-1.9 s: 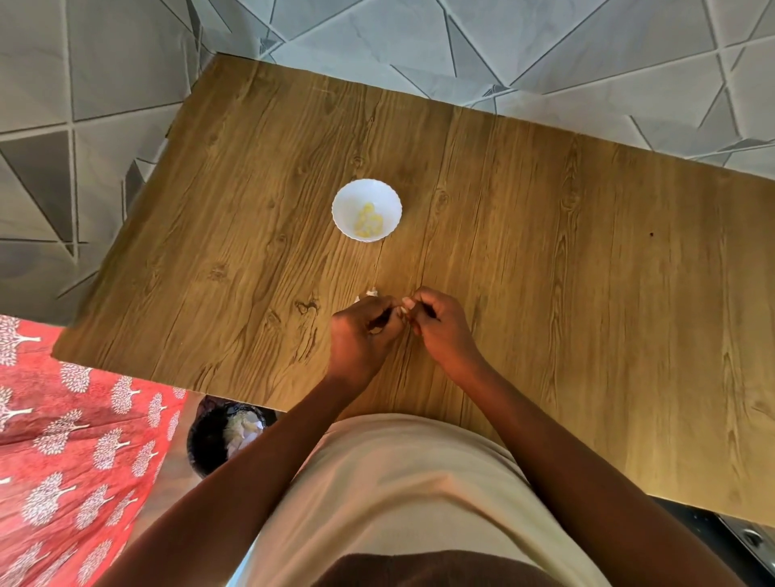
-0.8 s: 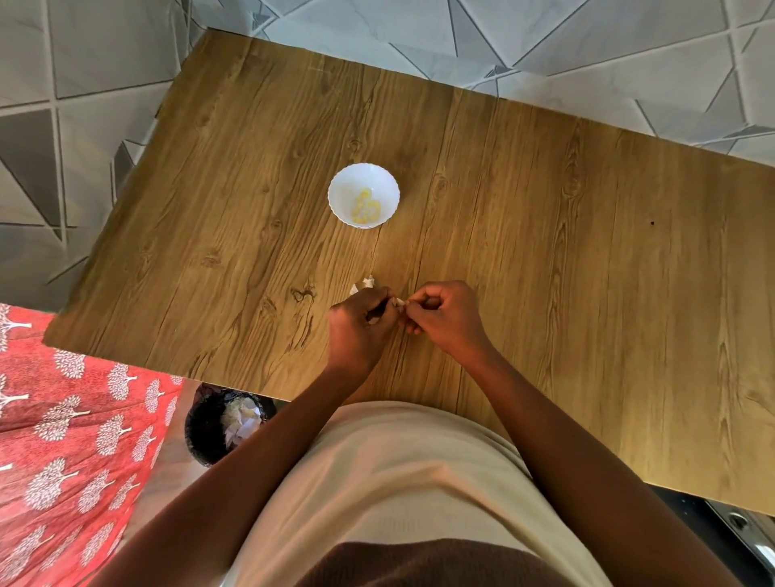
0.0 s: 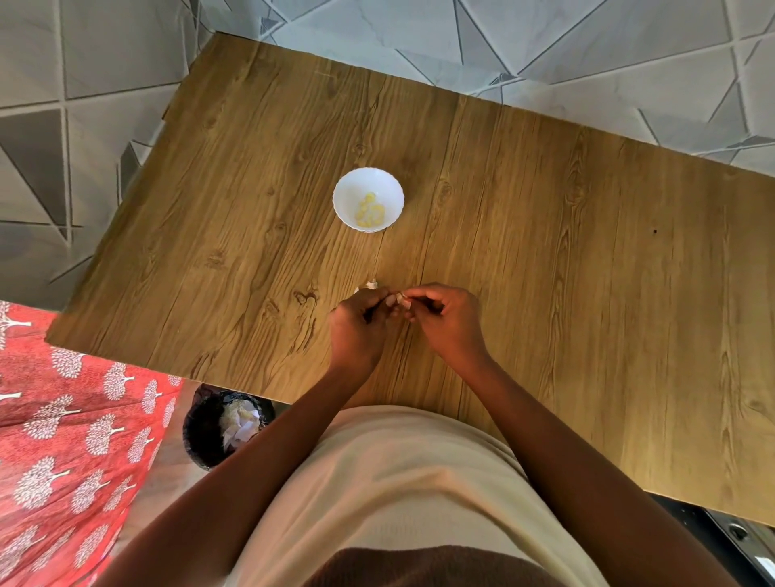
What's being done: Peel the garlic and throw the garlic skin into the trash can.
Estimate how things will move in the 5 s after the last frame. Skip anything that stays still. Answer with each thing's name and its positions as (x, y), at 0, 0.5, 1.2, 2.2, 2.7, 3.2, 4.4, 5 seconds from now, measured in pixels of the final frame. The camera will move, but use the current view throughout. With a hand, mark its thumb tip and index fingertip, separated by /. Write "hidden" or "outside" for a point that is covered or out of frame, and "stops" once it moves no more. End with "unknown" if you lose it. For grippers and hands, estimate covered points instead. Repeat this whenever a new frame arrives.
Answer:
pale garlic clove: (402, 300) (401, 302) (404, 301) (405, 305) (398, 301) (386, 299) (397, 296) (395, 294)
left hand: (390, 302)/(399, 295) (394, 300)/(393, 291) (398, 298)/(399, 292) (396, 306)/(403, 308) (383, 311)/(387, 309) (382, 303)/(388, 300) (379, 311)/(381, 301) (388, 301)/(390, 289)

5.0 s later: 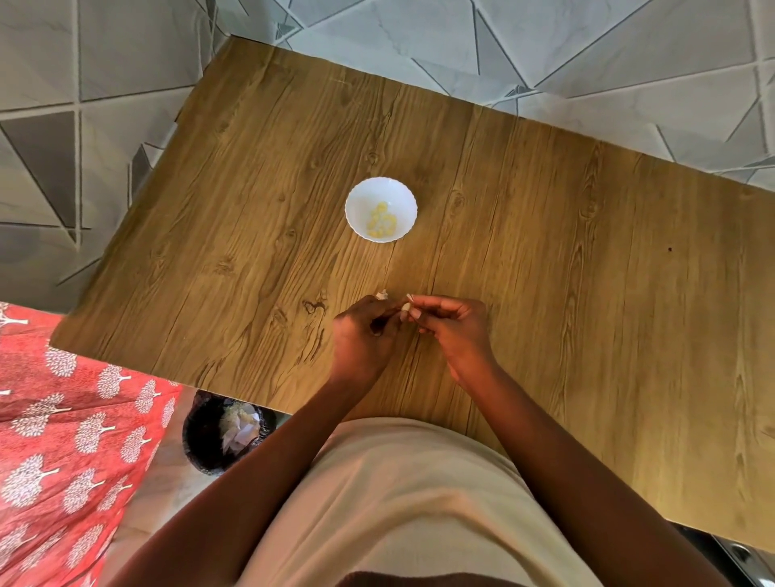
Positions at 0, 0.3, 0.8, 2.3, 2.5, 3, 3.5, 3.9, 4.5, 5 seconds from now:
pale garlic clove: (406, 307) (408, 309) (412, 312) (410, 304) (412, 307) (416, 313) (416, 312) (417, 311) (424, 314) (419, 324)
left hand: (399, 314)/(401, 301) (399, 318)/(403, 310) (407, 317)/(410, 305) (405, 311)/(413, 302) (404, 315)/(406, 307) (409, 317)/(415, 309) (412, 312)/(412, 310) (408, 310)/(411, 307) (392, 326)/(395, 320) (386, 333)/(391, 328)
right hand: (412, 312)/(412, 297) (416, 313)/(415, 301) (420, 312)/(420, 302) (425, 327)/(437, 315) (433, 320)/(425, 313) (421, 312)/(420, 302) (421, 312)/(422, 303) (422, 313)/(421, 303) (426, 317)/(426, 309) (426, 320)/(422, 314)

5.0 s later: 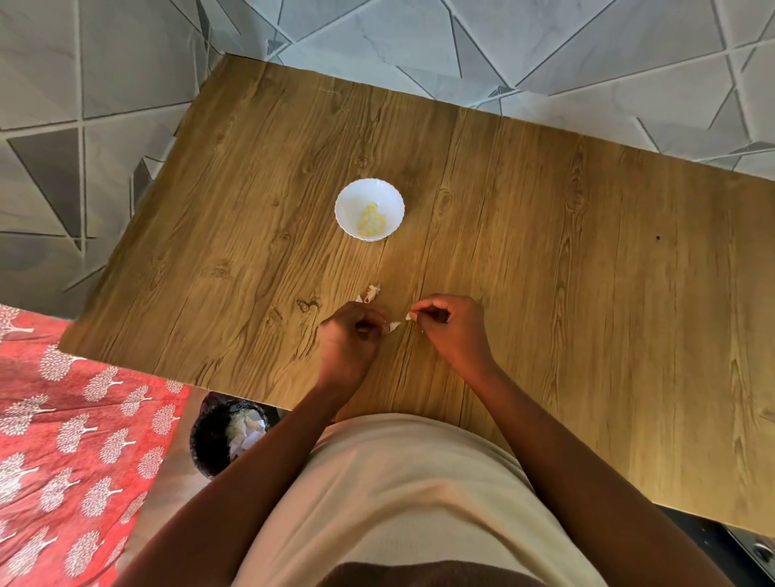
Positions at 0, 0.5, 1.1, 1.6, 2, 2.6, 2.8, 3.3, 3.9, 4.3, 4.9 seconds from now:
pale garlic clove: (409, 317) (328, 314) stops
papery garlic skin pieces: (421, 323) (421, 323) (421, 323) (384, 328) (382, 338) (379, 336) (365, 318) hidden hidden hidden hidden
left hand: (378, 328)/(381, 322) (304, 340)/(308, 317) (326, 349)/(329, 334) (360, 340)/(363, 321) (349, 339)/(354, 321) (346, 339)/(352, 323) (338, 342)/(342, 326) (332, 348)/(335, 330) (335, 352)/(334, 330) (338, 352)/(334, 331) (315, 342)/(363, 315)
right hand: (416, 314)/(411, 308) (342, 316)/(326, 312) (367, 332)/(366, 322) (401, 351)/(393, 328) (409, 364)/(388, 328) (408, 361)/(389, 329) (385, 340)/(371, 315) (369, 308)/(349, 298) (383, 362)/(375, 334) (393, 379)/(389, 363) (373, 371)/(343, 366)

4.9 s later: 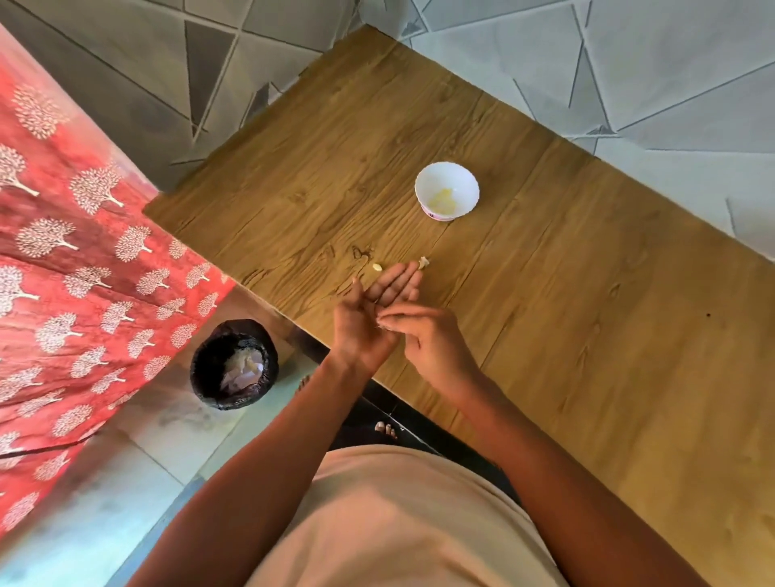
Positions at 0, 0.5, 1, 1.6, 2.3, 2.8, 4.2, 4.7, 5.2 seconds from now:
papery garlic skin pieces: hidden (379, 329) (367, 325) (373, 322) (353, 306) (347, 319) hidden hidden hidden
left hand: (360, 283)/(410, 275) (366, 279)/(409, 280) (365, 283)/(396, 293) (368, 282)/(411, 283) (333, 275)/(375, 268) (321, 289)/(366, 279) (189, 366)/(218, 356) (192, 358)/(221, 354) (199, 355)/(201, 350)
right hand: (403, 325)/(380, 308) (390, 309)/(384, 307) (367, 315)/(376, 295) (375, 311)/(391, 295) (411, 311)/(411, 294) (409, 319)/(402, 307) (201, 370)/(199, 363) (221, 349)/(228, 353) (217, 349)/(216, 348)

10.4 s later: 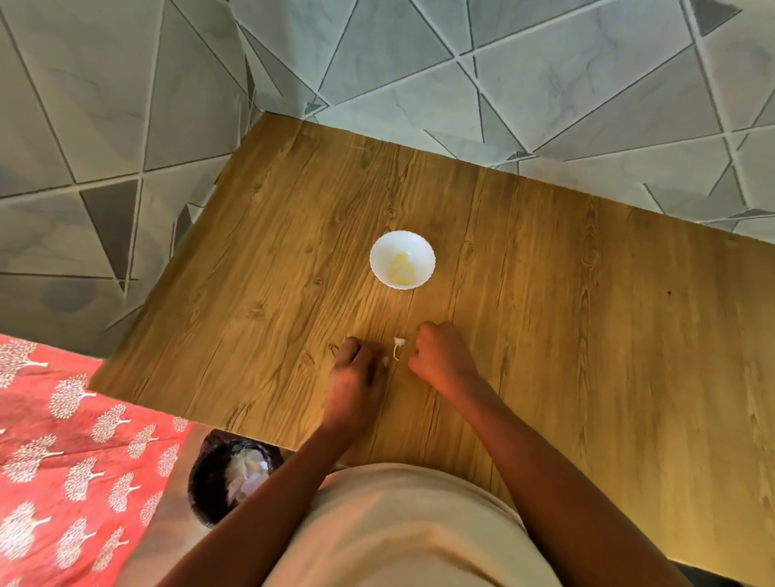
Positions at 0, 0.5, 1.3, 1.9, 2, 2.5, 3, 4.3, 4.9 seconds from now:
unpeeled garlic clove: (417, 352) (414, 354) (420, 362) (423, 353) (425, 351) (433, 349) (426, 354) (432, 349) (436, 349)
left hand: (382, 361)/(380, 352) (381, 362)/(378, 354) (388, 359)/(379, 356) (408, 362)/(420, 348) (409, 360)/(423, 346) (412, 351)/(431, 343) (418, 351)/(428, 358) (422, 349)/(430, 349) (434, 351)/(440, 346)
right hand: (413, 349)/(420, 340) (420, 353)/(422, 350) (427, 359)/(427, 363) (424, 350)/(428, 352) (422, 349)/(427, 353) (435, 346)/(432, 353) (437, 357)/(437, 361) (443, 353)/(440, 347) (444, 357)/(439, 350)

